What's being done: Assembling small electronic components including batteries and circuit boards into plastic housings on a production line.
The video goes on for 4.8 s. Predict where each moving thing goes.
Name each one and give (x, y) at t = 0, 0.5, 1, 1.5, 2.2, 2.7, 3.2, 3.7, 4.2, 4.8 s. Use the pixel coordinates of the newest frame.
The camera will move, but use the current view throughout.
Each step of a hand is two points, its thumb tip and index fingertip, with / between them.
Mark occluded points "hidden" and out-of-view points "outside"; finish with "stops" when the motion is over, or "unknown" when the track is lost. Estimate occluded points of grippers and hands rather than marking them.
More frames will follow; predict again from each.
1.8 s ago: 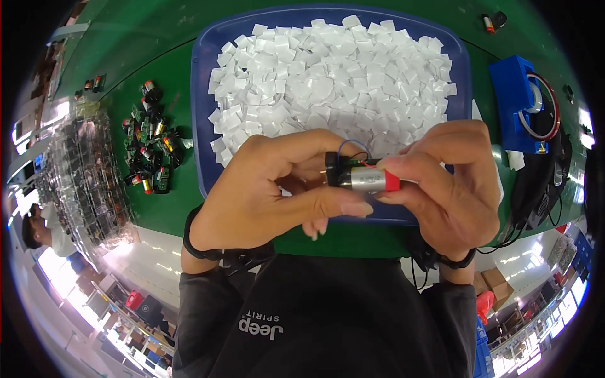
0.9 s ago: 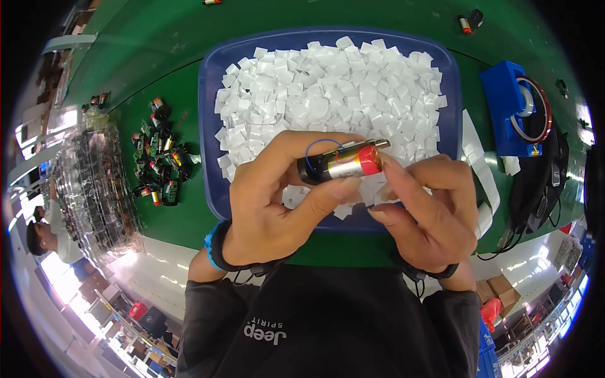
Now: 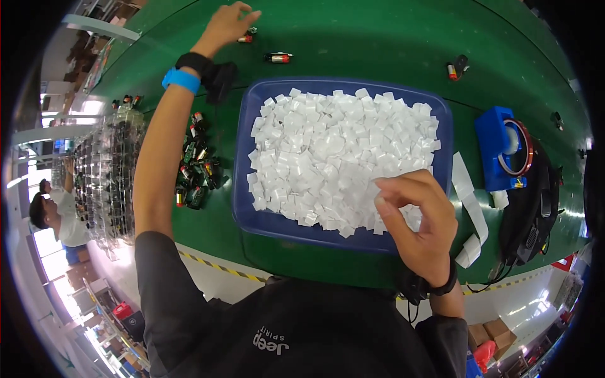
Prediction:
battery and circuit board assembly: (247, 36) (284, 79) (353, 191) (359, 190) (355, 184) (358, 201) (352, 197) (344, 193) (350, 192) (362, 183)
left hand: (262, 19)/(247, 17) (275, 80)/(284, 56) (332, 209)/(356, 184) (335, 191)/(340, 174) (340, 204)/(342, 190) (338, 199)/(344, 200) (335, 189)/(353, 180) (342, 217)/(355, 185) (346, 211)/(351, 177) (353, 195)/(356, 166)
right hand: (379, 208)/(380, 183) (374, 204)/(380, 180) (377, 213)/(371, 206) (378, 214)/(382, 209) (392, 180)/(401, 156) (371, 215)/(374, 198) (365, 223)/(373, 207) (366, 211)/(368, 199) (360, 223)/(374, 203) (374, 205)/(372, 187)

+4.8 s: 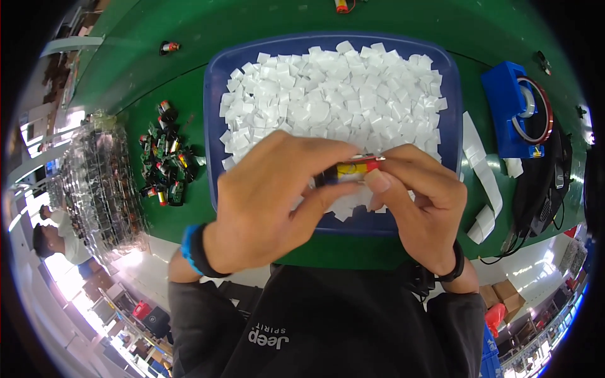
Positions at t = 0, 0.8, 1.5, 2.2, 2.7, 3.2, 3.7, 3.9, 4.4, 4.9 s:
battery and circuit board assembly: (348, 170) (250, 73) (200, 33) stops
battery and circuit board assembly: (344, 6) (344, 6) (350, 140) (357, 186) (353, 196) (356, 199) (342, 192) (343, 192) (347, 178) (343, 182)
left hand: (340, 178)/(340, 140) outside (307, 170)/(334, 163) (317, 199)/(321, 191) (316, 188)/(318, 142) (340, 212)/(338, 185) (314, 190)/(318, 178) (321, 196)/(330, 180) (343, 171)/(354, 156) (354, 147)/(356, 152)
right hand: (370, 187)/(365, 164) (372, 177)/(360, 167) (367, 179)/(379, 166) (382, 168)/(372, 142) (378, 180)/(365, 156) (365, 191)/(357, 163) (361, 205)/(361, 178) (362, 204)/(364, 179) (373, 189)/(373, 179) (370, 193)/(374, 194)

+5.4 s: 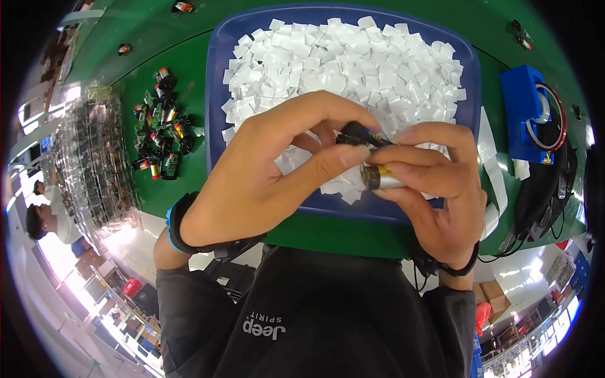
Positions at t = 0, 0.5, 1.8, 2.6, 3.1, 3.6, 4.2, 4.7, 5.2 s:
battery and circuit board assembly: (371, 158) (376, 154) (367, 143) (390, 157) outside outside stops
battery and circuit board assembly: hidden hidden (178, 67) (178, 67) (167, 76) (164, 79) (261, 88) (371, 152) (370, 158)
left hand: (343, 154)/(360, 128) (343, 168)/(370, 138) (354, 168)/(356, 118) (366, 166)/(383, 132) outside (169, 78)/(159, 72) (227, 80)/(232, 70) (364, 176)/(355, 123) (336, 201)/(347, 123)
right hand: (380, 185)/(401, 168) (397, 174)/(417, 177) (394, 182)/(421, 154) (396, 167)/(389, 149) (395, 176)/(389, 134) (411, 175)/(384, 152) (380, 180)/(381, 146) (374, 176)/(393, 148) (382, 182)/(392, 148)

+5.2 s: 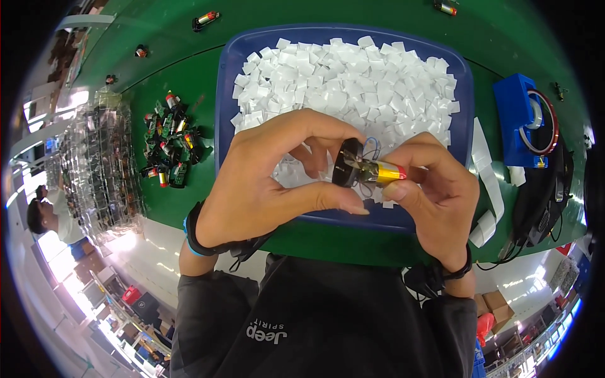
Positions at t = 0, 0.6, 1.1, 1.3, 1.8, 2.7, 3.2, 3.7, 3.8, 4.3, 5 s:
battery and circuit board assembly: (367, 168) (378, 168) (378, 154) (375, 150) (373, 149) (374, 141) (369, 153) (372, 175) (372, 178) (395, 148) (392, 138)
left hand: (337, 209)/(347, 137) (356, 219)/(358, 144) (366, 183)/(358, 127) (365, 163)/(362, 124) (344, 166)/(368, 126) (363, 173)/(357, 135) (353, 182)/(352, 138) (355, 161)/(364, 143) (352, 157)/(364, 145) (368, 150)/(375, 117) (363, 161)/(389, 154)
right hand: (379, 191)/(388, 160) (405, 173)/(394, 145) (393, 171)/(395, 138) (384, 173)/(398, 140) (392, 155)/(409, 121) (390, 160)/(396, 151) (402, 151)/(407, 124) (395, 183)/(402, 175) (391, 185)/(396, 182) (408, 174)/(429, 134) (425, 148)/(412, 133)

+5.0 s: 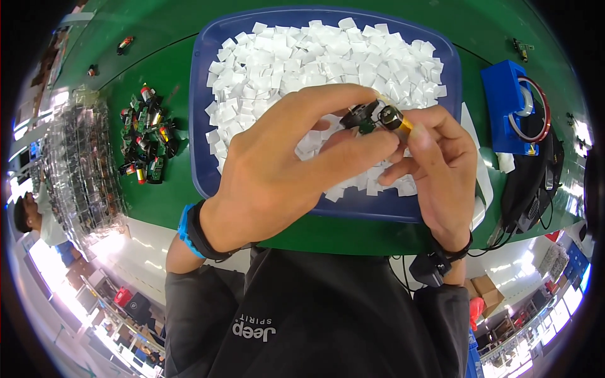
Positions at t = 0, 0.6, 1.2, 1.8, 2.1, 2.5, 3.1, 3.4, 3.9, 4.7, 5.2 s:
battery and circuit board assembly: (376, 119) (387, 119) (394, 137) (402, 136) (397, 149) (393, 148) (380, 193) (374, 183) (360, 175) (374, 154) (359, 160)
left hand: (344, 147)/(372, 138) (319, 147)/(353, 139) (364, 157)/(375, 129) (379, 170)/(370, 139) (379, 169)/(369, 146) (381, 167)/(367, 143) (386, 207)/(394, 132) (373, 198)/(387, 130) (338, 185)/(346, 129) (345, 172)/(358, 132) (344, 175)/(372, 134)
right hand: (412, 132)/(397, 116) (426, 124)/(412, 108) (422, 146)/(423, 129) (403, 169)/(437, 147) (400, 187)/(433, 155) (391, 191)/(427, 167) (389, 233)/(431, 190) (393, 226)/(428, 181) (367, 215)/(401, 180) (385, 188)/(406, 152) (371, 184)/(386, 166)

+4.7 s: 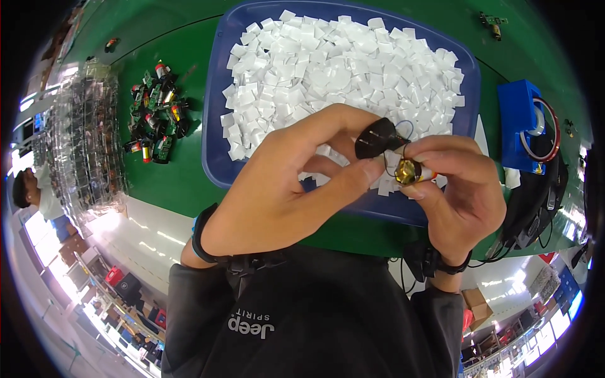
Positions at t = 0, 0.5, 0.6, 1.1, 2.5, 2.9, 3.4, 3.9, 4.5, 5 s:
battery and circuit board assembly: (395, 154) (382, 158) (380, 157) (382, 164) (355, 151) (358, 156) (346, 151) (363, 102) outside outside
left hand: (364, 168)/(380, 130) (362, 172)/(394, 134) (359, 175)/(391, 137) (373, 195)/(389, 143) (339, 153)/(371, 118) (347, 162)/(365, 127) (353, 159)/(370, 119) (381, 112)/(383, 84) outside outside/(153, 0)
right hand: (402, 189)/(427, 155) (388, 183)/(406, 166) (387, 178)/(404, 164) (391, 184)/(410, 160) (387, 170)/(413, 134) (387, 166)/(403, 139) (384, 169)/(386, 161) (404, 146)/(392, 131) (392, 161)/(389, 134) (379, 167)/(380, 147)

